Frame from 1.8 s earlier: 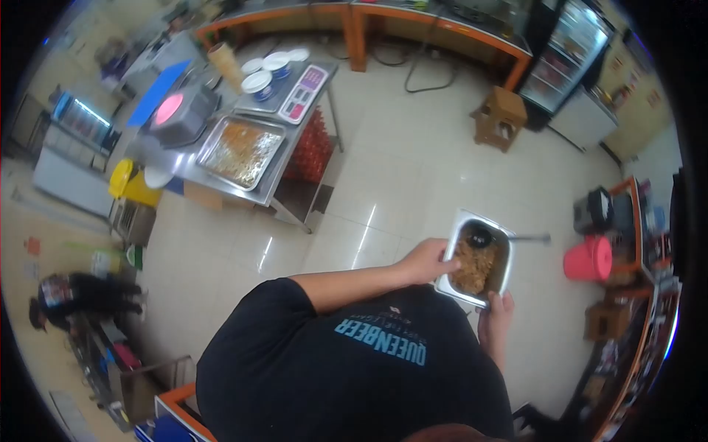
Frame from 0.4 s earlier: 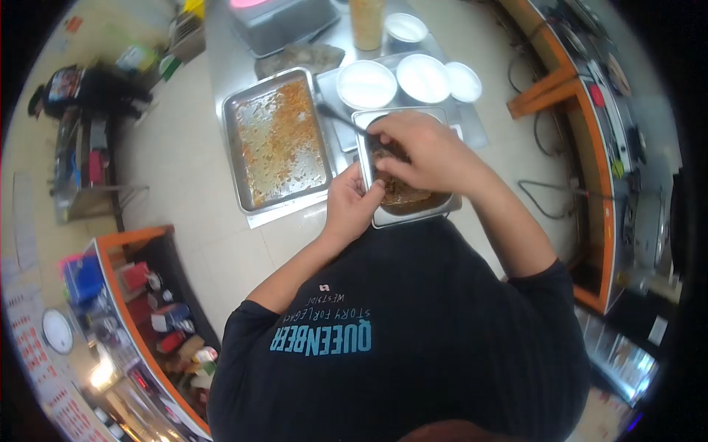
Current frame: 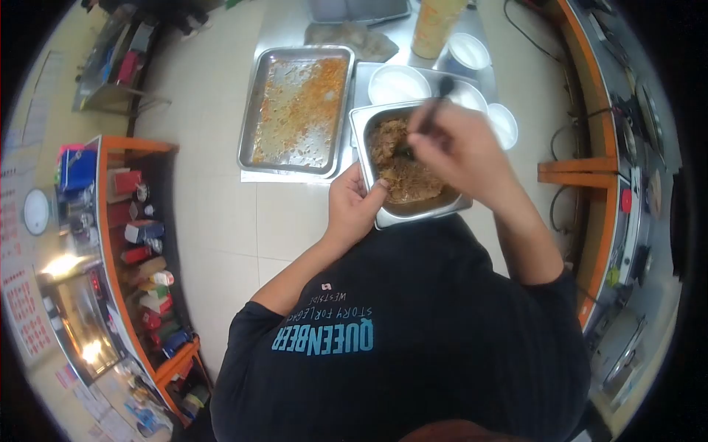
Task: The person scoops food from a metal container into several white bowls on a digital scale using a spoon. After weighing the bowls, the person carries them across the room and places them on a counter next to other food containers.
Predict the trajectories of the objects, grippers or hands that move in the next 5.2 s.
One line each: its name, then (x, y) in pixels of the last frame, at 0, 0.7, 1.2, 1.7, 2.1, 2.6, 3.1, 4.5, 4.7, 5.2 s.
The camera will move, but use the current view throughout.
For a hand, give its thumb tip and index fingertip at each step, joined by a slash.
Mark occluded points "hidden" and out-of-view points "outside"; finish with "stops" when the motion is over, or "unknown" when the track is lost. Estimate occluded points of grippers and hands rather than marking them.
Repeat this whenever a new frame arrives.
square steel food container: (407, 166) (351, 148) (333, 136) (328, 138) (334, 135) (320, 115) (297, 125) (315, 134) stops
black serving spoon: (427, 119) (387, 135) (373, 121) (364, 130) (389, 124) (448, 84) (420, 113) (376, 117) (381, 109) (443, 104)
left hand: (384, 181)/(388, 167) (328, 164)/(333, 155) (311, 151)/(317, 143) (307, 154)/(313, 147) (308, 149)/(312, 147) (288, 128)/(294, 124) (269, 142)/(272, 139) (290, 149)/(296, 146) (286, 142)/(293, 139) (293, 148)/(294, 144)
right hand: (417, 141)/(420, 135) (375, 140)/(378, 144) (367, 117)/(367, 121) (353, 131)/(355, 133) (394, 114)/(395, 117) (462, 81)/(462, 83) (420, 119)/(419, 115) (378, 110)/(377, 112) (391, 101)/(390, 103) (438, 105)/(438, 102)

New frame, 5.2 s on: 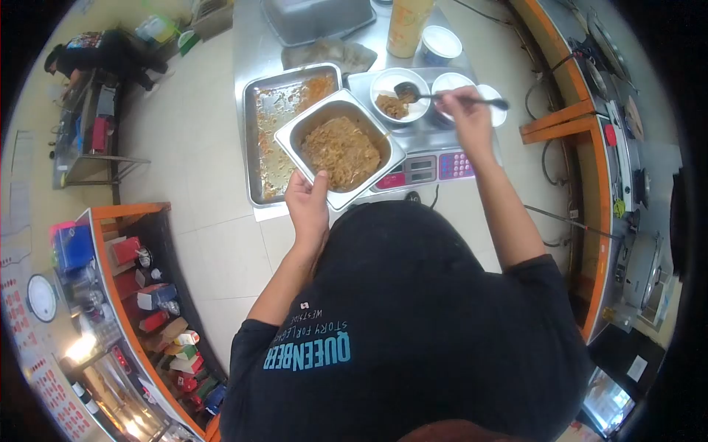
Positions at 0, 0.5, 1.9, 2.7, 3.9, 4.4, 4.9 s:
square steel food container: (340, 149) (360, 164) (318, 201) (325, 184) (339, 179) stops
black serving spoon: (451, 97) (448, 124) (349, 185) (343, 175) (444, 102) (425, 111) (426, 110)
left hand: (323, 170)/(322, 166) (338, 187)/(337, 173) (298, 220)/(302, 220) (309, 200)/(311, 211) (315, 194)/(317, 206) stops
right hand: (447, 99)/(446, 97) (452, 126)/(456, 122) (349, 186)/(351, 183) (338, 180)/(341, 180) (444, 103)/(446, 100) (421, 116)/(420, 111) (423, 115)/(424, 111)

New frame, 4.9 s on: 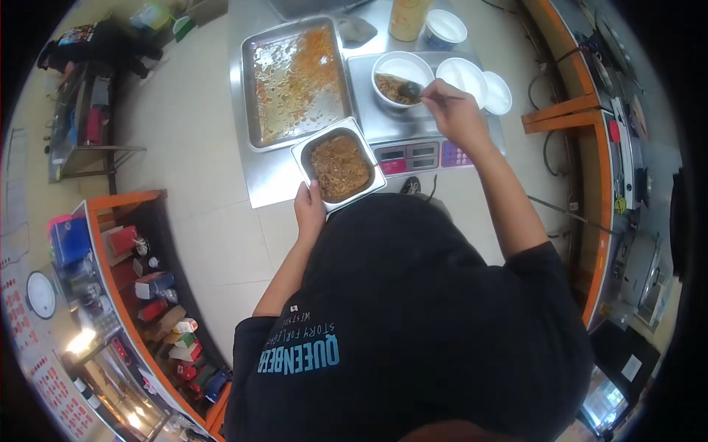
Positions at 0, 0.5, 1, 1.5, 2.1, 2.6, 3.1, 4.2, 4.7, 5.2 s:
square steel food container: (338, 165) (338, 166) (324, 172) (321, 170) (324, 169) (326, 168) (328, 168) (330, 168) (330, 169) (319, 171)
black serving spoon: (431, 95) (457, 89) (354, 178) (342, 175) (350, 158) (349, 166) (362, 158) (466, 82) (448, 79) (338, 188)
left hand: (314, 182)/(317, 195) (314, 183)/(318, 195) (304, 192)/(312, 191) (304, 191)/(310, 189) (312, 192)/(318, 190) (314, 191)/(320, 188) (314, 190)/(321, 186) (309, 192)/(318, 195) (309, 192)/(318, 196) (301, 195)/(310, 193)
right hand: (429, 101)/(429, 96) (453, 90)/(452, 86) (358, 184)/(351, 179) (345, 180)/(343, 179) (350, 154)/(348, 154) (349, 165)/(349, 166) (370, 149)/(368, 151) (474, 79)/(472, 77) (463, 78)/(459, 76) (368, 175)/(348, 166)

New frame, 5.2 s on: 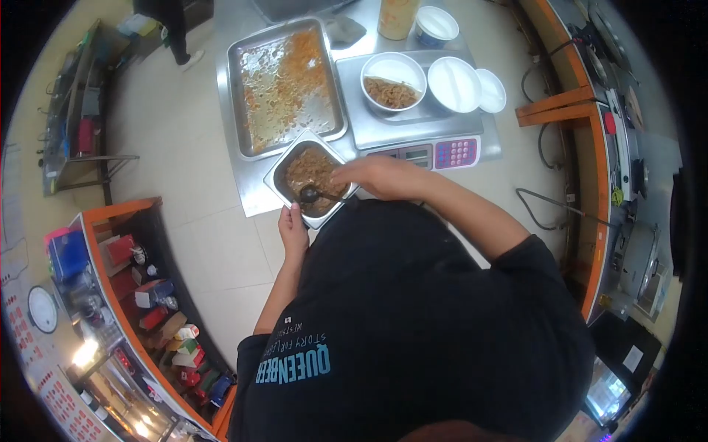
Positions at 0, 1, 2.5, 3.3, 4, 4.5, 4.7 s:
square steel food container: (311, 179) (278, 219) (345, 174) (327, 181) (337, 176) (383, 130) (387, 119)
black serving spoon: (330, 198) (295, 203) (380, 162) (381, 191) (413, 156) (466, 112) (487, 91)
white divided bowl: (393, 82) (338, 98) (263, 191) stops
left hand: (294, 204)/(302, 201) (269, 244)/(271, 236) (323, 209)/(320, 193) (317, 213)/(317, 198) (318, 207)/(319, 195) (357, 152)/(361, 144) (364, 137)/(367, 129)
right hand: (360, 183)/(340, 176) (362, 72)/(356, 68) (457, 89)/(460, 67) (377, 195)/(380, 191) (426, 141)/(421, 143) (503, 105)/(493, 103) (531, 94)/(518, 93)

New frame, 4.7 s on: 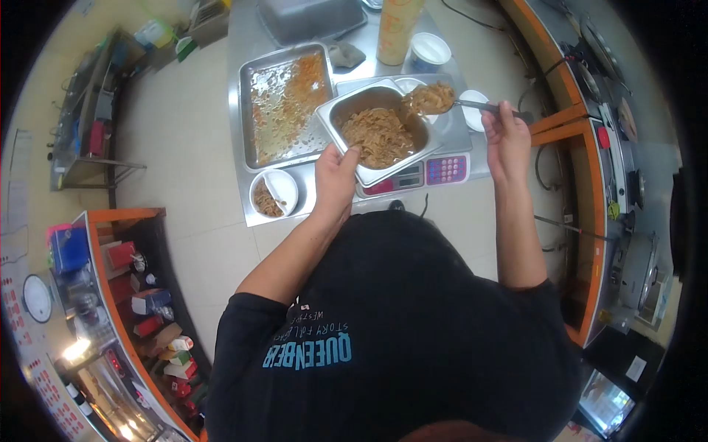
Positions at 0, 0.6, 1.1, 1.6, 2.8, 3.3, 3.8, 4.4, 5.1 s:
square steel food container: (377, 131) (330, 169) (321, 172) (309, 179) (310, 183) (321, 185) (324, 188) (332, 187) (339, 181)
black serving spoon: (467, 105) (448, 115) (463, 109) (336, 180) (328, 205) (358, 178) (351, 199) (393, 163) (448, 105)
left hand: (356, 147)/(359, 140) (305, 194)/(308, 185) (297, 197)/(300, 189) (298, 205)/(299, 196) (292, 209)/(293, 198) (306, 214)/(307, 205) (311, 215)/(312, 203) (311, 211)/(312, 198) (315, 204)/(316, 200)
right hand: (506, 104)/(496, 104) (455, 125)/(453, 120) (469, 112)/(468, 107) (334, 182)/(336, 178) (333, 224)/(330, 217) (359, 172)/(360, 175) (352, 198)/(354, 198) (414, 146)/(410, 147) (451, 109)/(452, 103)

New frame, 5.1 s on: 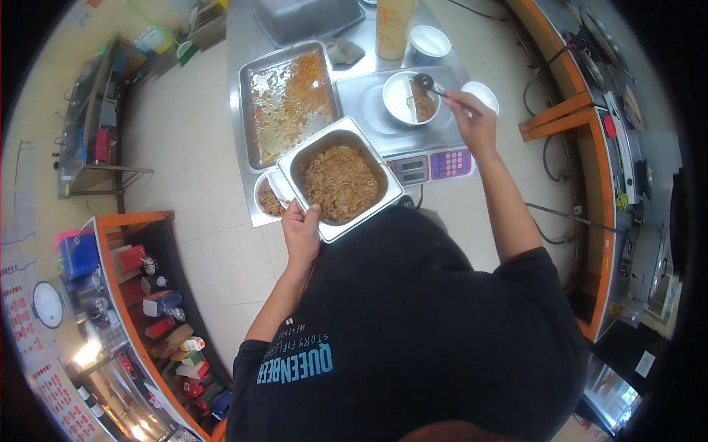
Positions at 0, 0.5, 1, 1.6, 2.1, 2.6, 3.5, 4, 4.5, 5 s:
square steel food container: (340, 179) (338, 178) (326, 177) (290, 188) (264, 202) (253, 225) (256, 216) (257, 209) (262, 207) (289, 221)
black serving spoon: (447, 97) (451, 101) (343, 185) (309, 204) (288, 217) (272, 224) (277, 226) (282, 221) (289, 221) (320, 236)
white divided bowl: (412, 98) (412, 98) (412, 98) (412, 98) (410, 101) (389, 114) (331, 177) stops
white divided bowl: (480, 97) (480, 97) (480, 97) (480, 97) (480, 97) (480, 97) (480, 97) (491, 110) (414, 105) (387, 113)
left hand: (316, 203)/(318, 199) (313, 204)/(314, 202) (308, 204)/(310, 195) (274, 218)/(272, 201) (254, 236)/(250, 219) (257, 251)/(249, 241) (251, 247)/(249, 238) (252, 245)/(244, 230) (253, 243)/(245, 228) (284, 254)/(274, 242)
right hand: (450, 102)/(451, 96) (450, 105)/(452, 99) (372, 211)/(357, 199) (480, 173)/(479, 169) (442, 108)/(437, 102) (410, 117)/(411, 107) (445, 109)/(446, 106) (503, 123)/(501, 123) (445, 106)/(447, 94) (455, 49)/(460, 50)

